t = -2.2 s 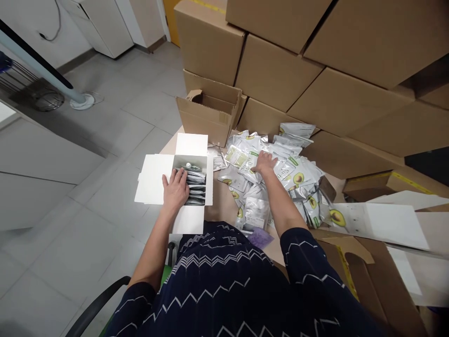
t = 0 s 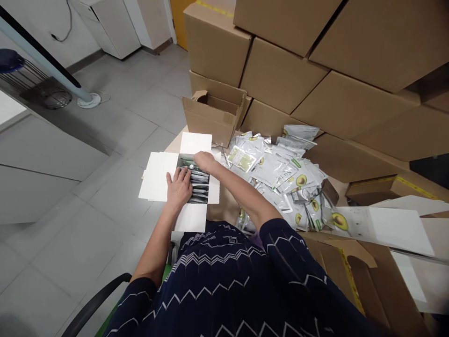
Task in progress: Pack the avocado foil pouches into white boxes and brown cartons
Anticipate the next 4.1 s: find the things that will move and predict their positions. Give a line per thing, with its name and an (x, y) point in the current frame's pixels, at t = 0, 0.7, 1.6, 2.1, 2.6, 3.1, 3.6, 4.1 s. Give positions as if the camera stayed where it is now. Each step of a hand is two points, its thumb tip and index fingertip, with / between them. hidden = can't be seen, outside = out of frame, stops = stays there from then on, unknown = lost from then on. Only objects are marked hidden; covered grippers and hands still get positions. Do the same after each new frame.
avocado foil pouch: (190, 166) hidden (208, 177) hidden hidden hidden hidden hidden
left hand: (189, 182)/(191, 170) (217, 203)/(212, 193) (155, 217)/(154, 210) (177, 210)/(174, 196) (175, 191)/(164, 181) (178, 185)/(153, 157) (180, 197)/(185, 182) (191, 197)/(187, 177)

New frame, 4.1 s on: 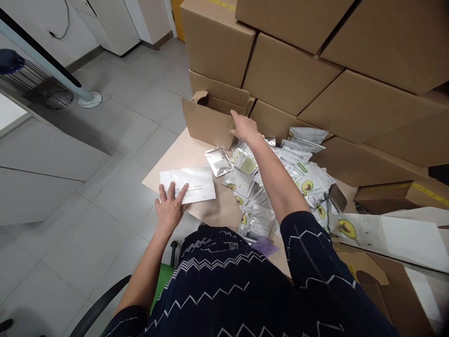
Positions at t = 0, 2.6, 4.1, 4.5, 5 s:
white avocado product box: (188, 185) (199, 127) stops
open brown carton: (216, 117) (192, 199) (210, 188) (209, 187) (203, 188)
silver foil pouch: (259, 218) hidden (259, 223) (284, 194) (202, 205)
left hand: (192, 205)/(188, 185) (157, 216)/(135, 200) (217, 228)/(223, 210) (213, 231)/(221, 214) (202, 228)/(207, 220)
right hand: (231, 131)/(233, 113) (243, 215)/(226, 207) (265, 219)/(267, 214) (294, 206)/(300, 208) (212, 210)/(209, 213)

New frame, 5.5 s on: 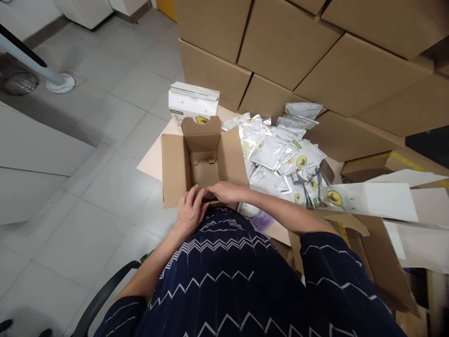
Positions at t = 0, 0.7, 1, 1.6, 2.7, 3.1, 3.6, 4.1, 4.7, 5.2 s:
small purple packet: (262, 221) (262, 221) (259, 218) (247, 164) stops
avocado foil pouch: (262, 192) (262, 192) (262, 192) (262, 192) (267, 169) (273, 137) (212, 166) (204, 190) (219, 191) (222, 189)
left hand: (208, 204)/(204, 191) (210, 203)/(209, 203) (211, 203)/(211, 201) (208, 204)/(213, 201) (207, 205)/(213, 201) (207, 203)/(207, 205) (208, 204)/(208, 205) (210, 203)/(210, 197) (209, 202)/(209, 191) (211, 201)/(209, 191)
right hand: (211, 197)/(210, 197) (274, 194)/(278, 192) (262, 225)/(268, 216) (259, 188)/(271, 180) unknown

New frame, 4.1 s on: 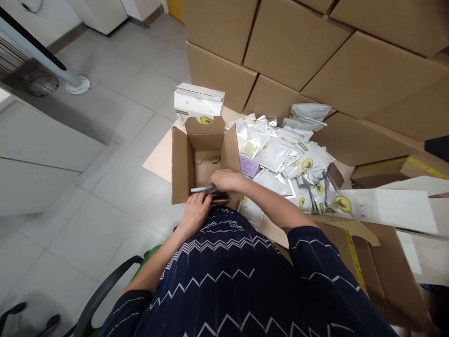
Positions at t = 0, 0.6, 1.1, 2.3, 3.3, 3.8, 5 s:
avocado foil pouch: (203, 189) (218, 191) (221, 190) hidden hidden hidden hidden
avocado foil pouch: (273, 183) (273, 183) (272, 184) (213, 173) (217, 191) (221, 187) hidden
avocado foil pouch: (250, 209) (250, 209) (250, 209) (250, 209) (250, 209) (250, 209) (284, 148)
right hand: (218, 186)/(214, 189) (260, 154)/(258, 156) (267, 192)/(280, 193) (219, 172)/(214, 173) unknown

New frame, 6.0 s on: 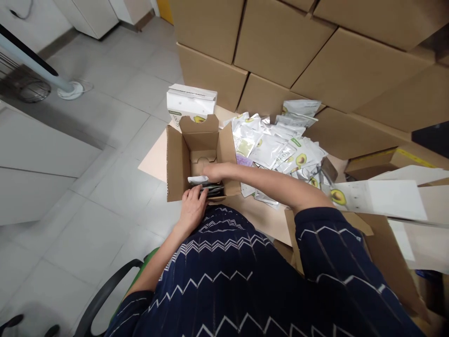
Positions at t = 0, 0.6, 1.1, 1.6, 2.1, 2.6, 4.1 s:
silver foil pouch: (272, 181) (272, 181) (272, 181) (260, 187) (260, 189) (282, 160) (212, 179)
left hand: (207, 199)/(207, 188) (206, 199)/(207, 186) (207, 198)/(208, 187) (205, 198)/(210, 186) (206, 196)/(210, 182) (206, 198)/(211, 188) (200, 186)/(203, 167)

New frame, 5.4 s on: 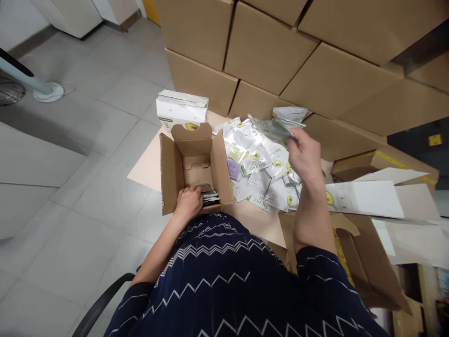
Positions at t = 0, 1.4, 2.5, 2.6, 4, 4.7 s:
avocado foil pouch: (275, 130) (203, 183) (199, 182) (200, 183) hidden hidden
avocado foil pouch: hidden (287, 159) (267, 160) (272, 137) (198, 177) (198, 178)
avocado foil pouch: hidden hidden hidden (269, 170) hidden (242, 182)
left hand: (199, 194)/(201, 191) (194, 188)/(197, 181) (194, 195)/(204, 191) (195, 195)/(204, 192) (196, 186)/(194, 175) (197, 186)/(194, 176)
right hand: (288, 139)/(279, 132) (200, 185)/(200, 189) (272, 161)/(274, 162) (281, 147)/(280, 146) (196, 170)/(192, 170) (247, 183)/(254, 179)

